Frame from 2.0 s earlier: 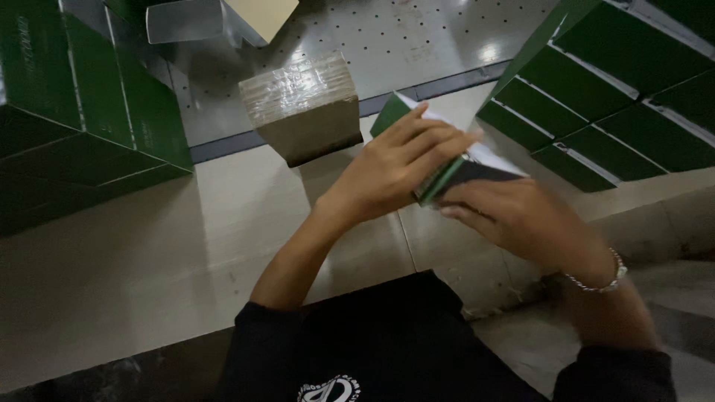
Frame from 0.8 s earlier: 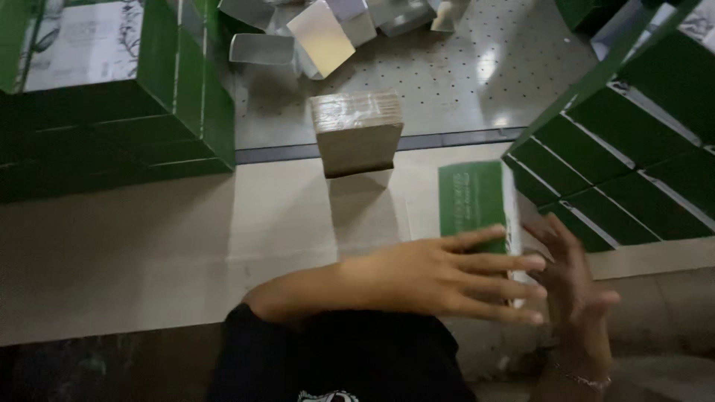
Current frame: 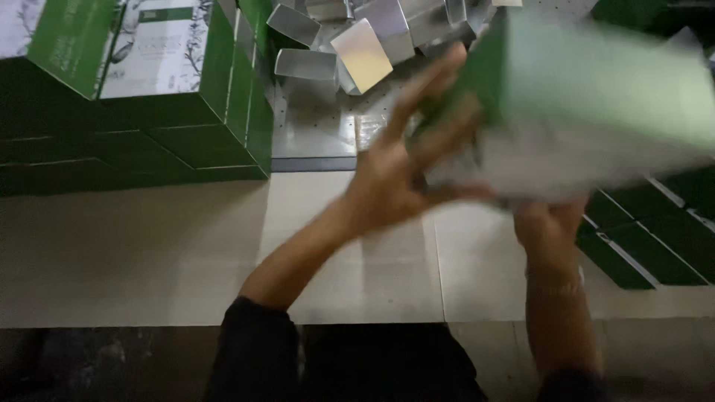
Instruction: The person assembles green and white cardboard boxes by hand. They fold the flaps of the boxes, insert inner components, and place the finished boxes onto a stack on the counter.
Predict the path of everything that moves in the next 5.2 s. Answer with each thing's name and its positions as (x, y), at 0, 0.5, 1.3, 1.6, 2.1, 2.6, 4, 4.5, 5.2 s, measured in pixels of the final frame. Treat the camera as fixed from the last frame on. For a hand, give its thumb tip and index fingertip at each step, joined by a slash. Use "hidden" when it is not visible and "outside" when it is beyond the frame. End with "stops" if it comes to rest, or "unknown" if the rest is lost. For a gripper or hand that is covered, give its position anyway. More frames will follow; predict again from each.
green and white cookie box: (564, 112) (397, 55) (436, 98) (428, 86) (428, 98) (423, 94) (424, 88) (425, 132) (418, 145)
left hand: (490, 198)/(468, 109) (384, 95)/(337, 40) (369, 154)/(358, 97) (366, 146)/(353, 87) (351, 143)/(371, 101) (357, 133)/(372, 106) (383, 148)/(374, 121) (398, 195)/(376, 142) (393, 206)/(380, 167)
right hand: (522, 190)/(552, 166) (442, 87)/(428, 68) (424, 162)/(433, 144) (432, 148)/(447, 122) (441, 150)/(433, 130) (461, 142)/(435, 123) (465, 147)/(434, 116) (428, 178)/(443, 135) (415, 177)/(421, 163)

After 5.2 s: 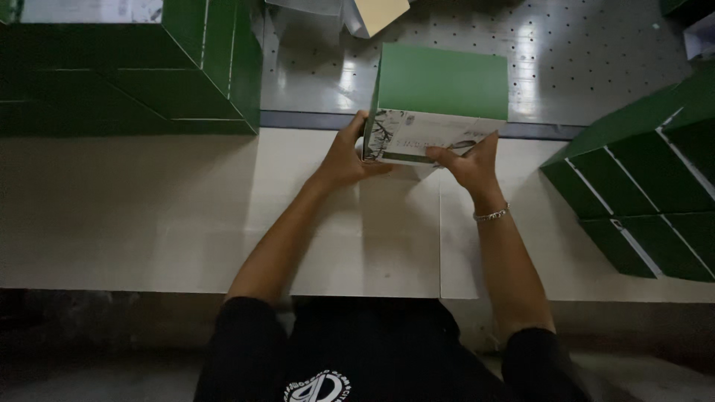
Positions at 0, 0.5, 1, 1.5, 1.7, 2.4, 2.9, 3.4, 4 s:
left hand: (399, 177)/(388, 130) (398, 175)/(384, 134) (401, 171)/(385, 134) (406, 173)/(382, 111) (406, 172)/(390, 121) (403, 167)/(382, 106) (405, 176)/(371, 89) (393, 148)/(389, 101) (380, 150)/(373, 103)
right hand: (428, 145)/(435, 128) (430, 156)/(448, 128) (433, 149)/(446, 124) (454, 153)/(446, 140) (446, 147)/(444, 132) (455, 151)/(445, 157) (442, 156)/(447, 157) (436, 156)/(435, 148) (440, 173)/(439, 144)

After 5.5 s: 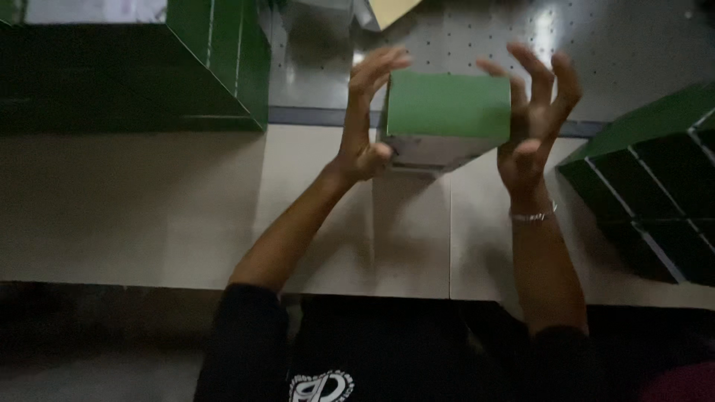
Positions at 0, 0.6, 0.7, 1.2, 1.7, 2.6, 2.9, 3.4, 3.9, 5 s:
green and white cookie box: (444, 121) (430, 138) (440, 146) (442, 147) (437, 138) (437, 134) (425, 138) (437, 133) (440, 151) (433, 156)
left hand: (389, 159)/(396, 82) (393, 143)/(387, 84) (441, 226)/(426, 133) (396, 175)/(395, 89) (420, 192)/(401, 130) (397, 203)/(388, 140) (386, 193)/(354, 132) (389, 160)/(390, 94) (382, 199)/(387, 133) (397, 209)/(415, 124)
right hand: (516, 157)/(529, 80) (516, 167)/(511, 110) (491, 161)/(501, 66) (461, 196)/(484, 108) (446, 176)/(455, 137) (432, 203)/(435, 184) (462, 208)/(466, 160) (440, 167)/(440, 144) (466, 200)/(487, 133) (415, 208)/(409, 166)

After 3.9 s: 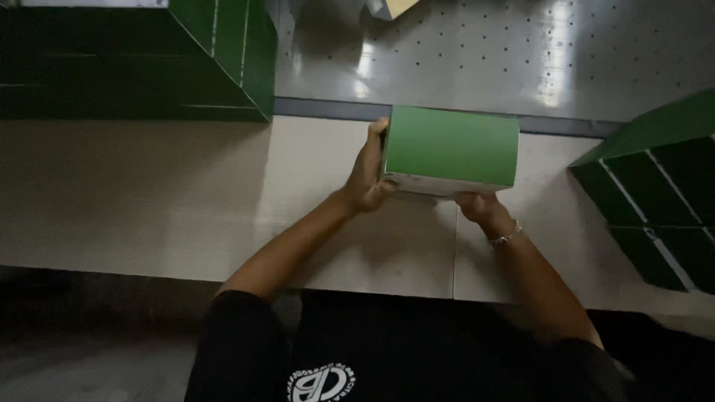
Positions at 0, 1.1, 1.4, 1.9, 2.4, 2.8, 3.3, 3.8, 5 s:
green and white cookie box: (449, 152) (444, 160) (434, 164) (448, 153) (447, 158) (452, 163) (452, 170) (463, 147) (472, 205)
left hand: (388, 200)/(395, 132) (405, 213)/(427, 125) (403, 159)/(418, 115) (425, 255)/(460, 205) (481, 263)/(474, 217) (397, 204)/(426, 181) (419, 197)/(433, 169) (443, 86)/(472, 57) (472, 248)/(526, 178)
right hand: (474, 203)/(498, 135) (423, 212)/(419, 168) (476, 239)/(467, 195) (436, 228)/(431, 222) (484, 175)/(478, 133) (476, 202)/(477, 186) (478, 227)/(477, 176) (590, 148)/(496, 51) (650, 232)/(563, 150)

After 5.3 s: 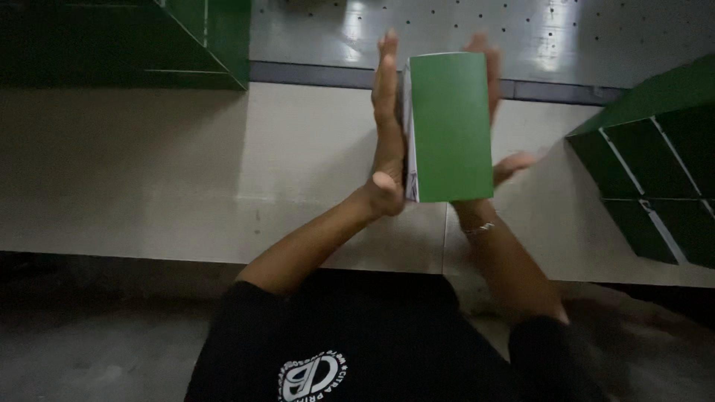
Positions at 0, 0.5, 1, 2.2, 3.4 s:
green and white cookie box: (447, 128) (447, 117) (475, 145) (423, 132) outside
left hand: (381, 194)/(391, 68) (412, 215)/(367, 127) (485, 223)/(506, 112) (367, 137)/(423, 121) (425, 171)/(410, 54)
right hand: (545, 166)/(498, 74) (441, 152)/(470, 129) (675, 125)/(616, 23) (471, 195)/(459, 158) (491, 110)/(563, 29)

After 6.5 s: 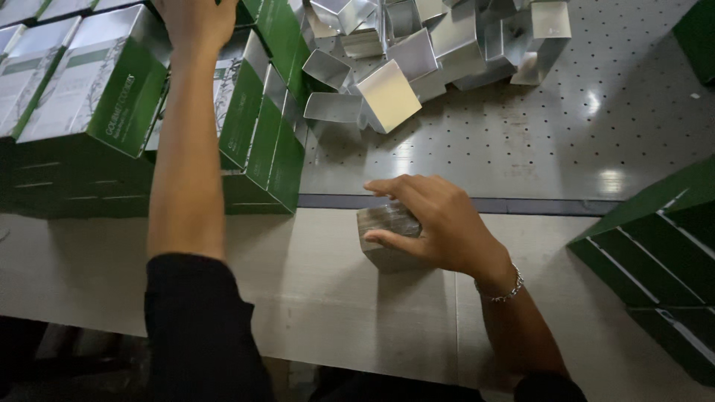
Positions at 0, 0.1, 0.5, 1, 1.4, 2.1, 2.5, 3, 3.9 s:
taped brown cardboard block: (391, 237) (392, 234) (406, 233) (359, 216) (349, 214) (340, 214) stops
silver folded card insert: hidden hidden hidden (368, 124) (350, 99) (466, 258) (455, 258) (432, 274) (386, 225)
right hand: (369, 245)/(370, 198) (372, 244)/(371, 198) (486, 206)/(458, 167) (369, 160)/(376, 137) (389, 123)/(387, 113) (509, 266)/(507, 277) (507, 264)/(494, 279) (470, 282)/(488, 255) (403, 242)/(432, 178)

